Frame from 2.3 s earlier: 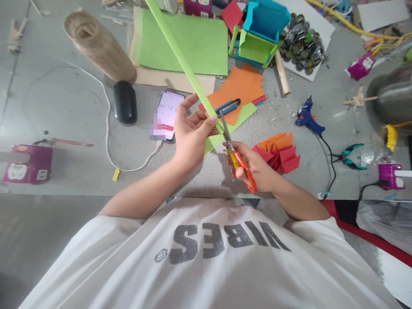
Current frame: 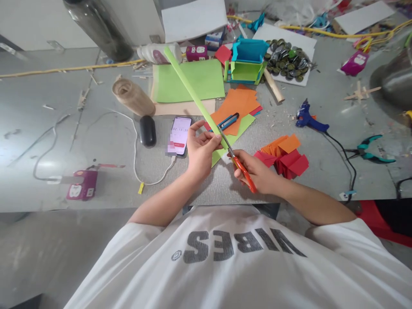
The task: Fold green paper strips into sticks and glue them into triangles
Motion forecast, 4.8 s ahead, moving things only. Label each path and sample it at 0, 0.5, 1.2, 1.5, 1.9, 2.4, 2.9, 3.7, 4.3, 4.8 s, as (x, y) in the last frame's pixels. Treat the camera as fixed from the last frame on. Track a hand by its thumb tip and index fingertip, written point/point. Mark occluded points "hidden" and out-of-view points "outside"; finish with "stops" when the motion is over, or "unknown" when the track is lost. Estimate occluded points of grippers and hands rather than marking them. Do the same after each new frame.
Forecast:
green paper strip: (195, 97) (190, 93) (187, 89) (186, 89) (187, 91) (194, 93) (195, 93) (252, 98) (253, 137) (250, 141)
red and yellow scissors: (236, 161) (236, 160) (236, 162) (235, 162) (236, 161) (236, 161) (236, 161) (263, 133) (376, 125) (286, 156)
left hand: (225, 133)/(203, 124) (220, 132)/(200, 122) (219, 132)/(202, 122) (219, 131)/(200, 123) (220, 130)/(202, 123) (225, 133)/(208, 126) (224, 134)/(207, 127) (248, 158)/(238, 166) (256, 166)/(255, 169) (251, 160)/(251, 162)
right hand: (225, 175)/(230, 162) (225, 177)/(227, 162) (224, 176)/(228, 165) (226, 175)/(228, 165) (226, 173)/(229, 164) (228, 172)/(229, 165) (223, 174)/(230, 164) (257, 128)/(249, 129) (370, 123)/(342, 109) (280, 163)/(285, 148)

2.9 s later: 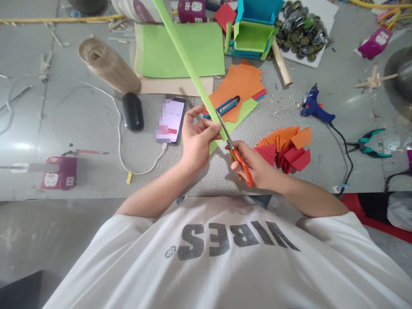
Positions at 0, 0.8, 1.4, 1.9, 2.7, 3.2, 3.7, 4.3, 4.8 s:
green paper strip: (189, 64) (262, 76) (255, 125) (251, 130) (281, 136) (287, 124) (285, 113) (365, 95) (350, 88)
red and yellow scissors: (234, 153) (267, 121) (399, 117) (284, 147) (276, 147) (273, 146) (272, 145) (290, 147) (310, 150)
bunch of folded red paper: (291, 158) (291, 158) (291, 158) (291, 158) (291, 158) (291, 158) (291, 158) (302, 153) (297, 152)
left hand: (223, 121)/(203, 111) (250, 150)/(237, 158) (256, 159)/(254, 160) (250, 151)/(250, 153) (243, 147)/(245, 153) (249, 144)/(248, 150) (250, 141)/(249, 147) (286, 135)/(284, 142) (283, 129)/(282, 135)
right hand: (220, 167)/(227, 155) (263, 115)/(251, 116) (406, 116)/(364, 97) (279, 154)/(285, 139) (274, 154)/(277, 144) (269, 150)/(274, 140) (268, 151)/(274, 140) (278, 149)/(276, 145) (298, 140)/(302, 149)

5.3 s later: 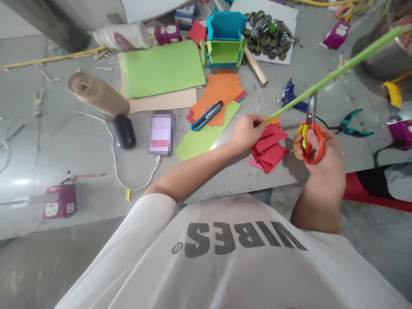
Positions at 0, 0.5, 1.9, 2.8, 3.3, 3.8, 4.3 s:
green paper strip: (325, 82) (272, 62) (245, 139) (238, 135) (242, 135) (220, 143) (227, 141)
red and yellow scissors: (310, 130) (261, 141) (272, 133) stops
left hand: (262, 125)/(263, 130) (253, 111)/(253, 117) (229, 167)/(228, 153) (229, 155)/(224, 161) (227, 159)/(226, 154) (216, 151)/(208, 149) (193, 127)/(191, 139)
right hand: (299, 131)/(298, 127) (261, 149)/(270, 133) (225, 142)/(237, 145) (230, 132)/(241, 139) (240, 120)/(242, 133) (237, 120)/(247, 135) (243, 148)/(247, 144)

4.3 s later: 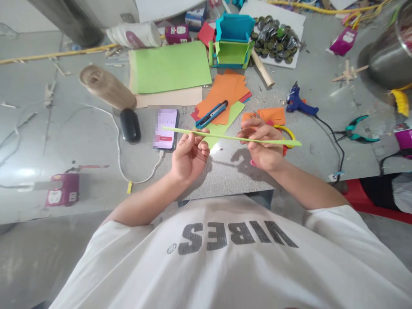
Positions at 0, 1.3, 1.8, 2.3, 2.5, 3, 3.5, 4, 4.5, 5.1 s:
green paper strip: (230, 138) (225, 143) (224, 141) (221, 155) (218, 156) (215, 163) (211, 160) (207, 170) (208, 167) (205, 161)
left hand: (198, 124)/(195, 135) (202, 121)/(197, 140) (187, 118)/(188, 137) (216, 138)/(210, 146) (215, 141)/(213, 142) (195, 118)/(204, 135) (202, 131)/(200, 135) (207, 135)/(204, 144) (205, 127)/(206, 139) (204, 122)/(198, 132)
right hand: (246, 145)/(250, 142) (253, 123)/(249, 135) (255, 123)/(250, 131) (236, 136)/(234, 147) (231, 144)/(230, 152) (228, 151)/(226, 156) (235, 161)/(231, 168) (212, 180)/(199, 170) (215, 179)/(202, 164) (216, 186)/(212, 179)

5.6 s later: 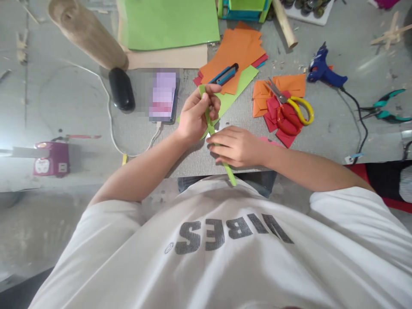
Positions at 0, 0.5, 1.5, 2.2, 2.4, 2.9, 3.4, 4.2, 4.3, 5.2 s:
green paper strip: (212, 132) (221, 136) (224, 142) (224, 139) (223, 139) (221, 139) (224, 136) (225, 138) (225, 138) (226, 144)
left hand: (208, 83)/(219, 91) (214, 118)/(218, 115) (216, 122)/(215, 116) (218, 122)/(222, 123) (218, 122)/(220, 120) (216, 124)/(219, 120) (214, 124)/(222, 126) (221, 130)/(226, 125) (220, 130)/(229, 125) (213, 103)/(240, 103)
right hand: (214, 161)/(209, 152) (212, 151)/(213, 139) (221, 135)/(218, 134) (229, 156)/(228, 159) (229, 168)/(226, 159) (226, 158)/(226, 161) (220, 148)/(227, 148) (221, 145)/(227, 146) (221, 144)/(228, 146) (231, 136)/(236, 139)

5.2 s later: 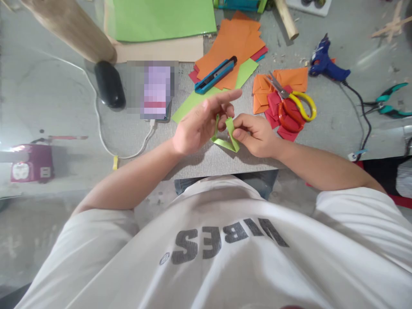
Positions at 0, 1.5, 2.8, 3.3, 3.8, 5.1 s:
green paper strip: (227, 142) (231, 145) (224, 133) (223, 130) (222, 128) (210, 123)
left hand: (211, 97)/(241, 98) (166, 82)/(195, 102) (244, 109)/(226, 114) (213, 75)/(206, 96) (227, 91)/(212, 110) (222, 90)/(213, 104)
right hand: (231, 134)/(236, 137) (250, 76)/(255, 101) (238, 121)/(232, 131) (232, 103)/(234, 113) (220, 108)/(228, 118) (218, 144)/(205, 136)

